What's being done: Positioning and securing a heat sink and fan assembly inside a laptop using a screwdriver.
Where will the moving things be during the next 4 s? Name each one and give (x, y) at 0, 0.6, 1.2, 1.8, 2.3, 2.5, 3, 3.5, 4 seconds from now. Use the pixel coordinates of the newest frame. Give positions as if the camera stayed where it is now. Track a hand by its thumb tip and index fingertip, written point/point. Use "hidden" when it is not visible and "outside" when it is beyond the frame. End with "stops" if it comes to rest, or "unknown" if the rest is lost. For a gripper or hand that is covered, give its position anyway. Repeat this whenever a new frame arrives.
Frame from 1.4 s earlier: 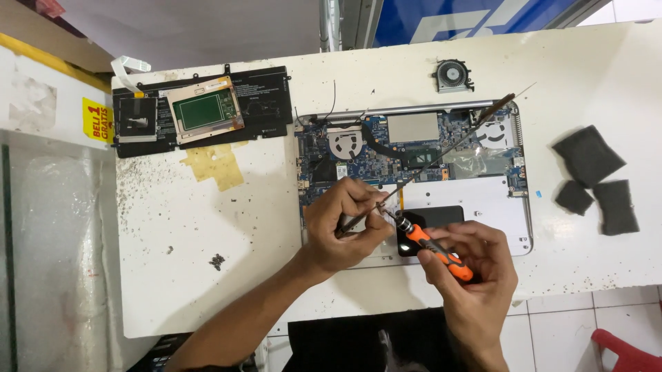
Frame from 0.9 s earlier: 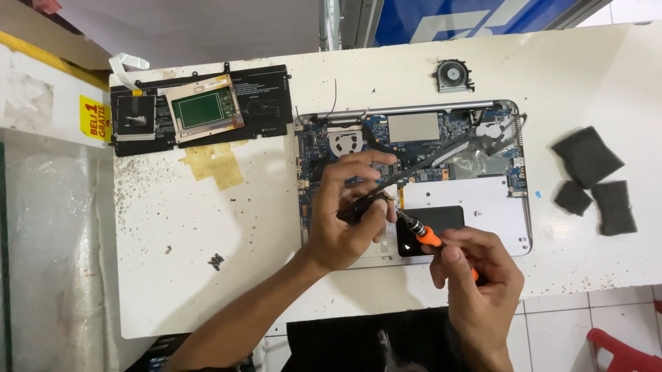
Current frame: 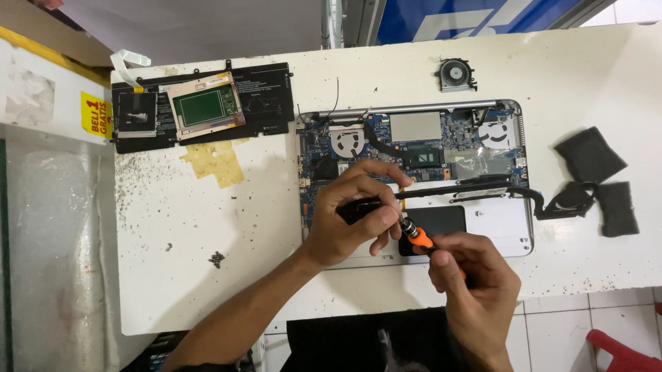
orange and black screwdriver: (425, 243) (438, 268) (417, 262) (192, 207) (184, 192) (257, 174) (179, 215) (201, 179) (199, 193)
black heat sink and fan assembly: (465, 189) (482, 244) (528, 282) (466, 165) (432, 157) (429, 153) (435, 150) stops
left hand: (393, 210)/(394, 213) (398, 244)/(405, 236) (396, 260)/(399, 250) (350, 161)/(375, 175) (331, 148)/(367, 158) (335, 146)/(372, 152) (335, 151)/(375, 147) (340, 144)/(379, 142) (336, 149)/(376, 145)
right hand: (439, 251)/(437, 243) (448, 254)/(416, 238) (420, 272)/(414, 245) (235, 220)/(224, 218) (198, 210)/(205, 196) (247, 200)/(258, 194) (189, 224)/(198, 223) (198, 190)/(205, 203) (203, 203)/(217, 213)

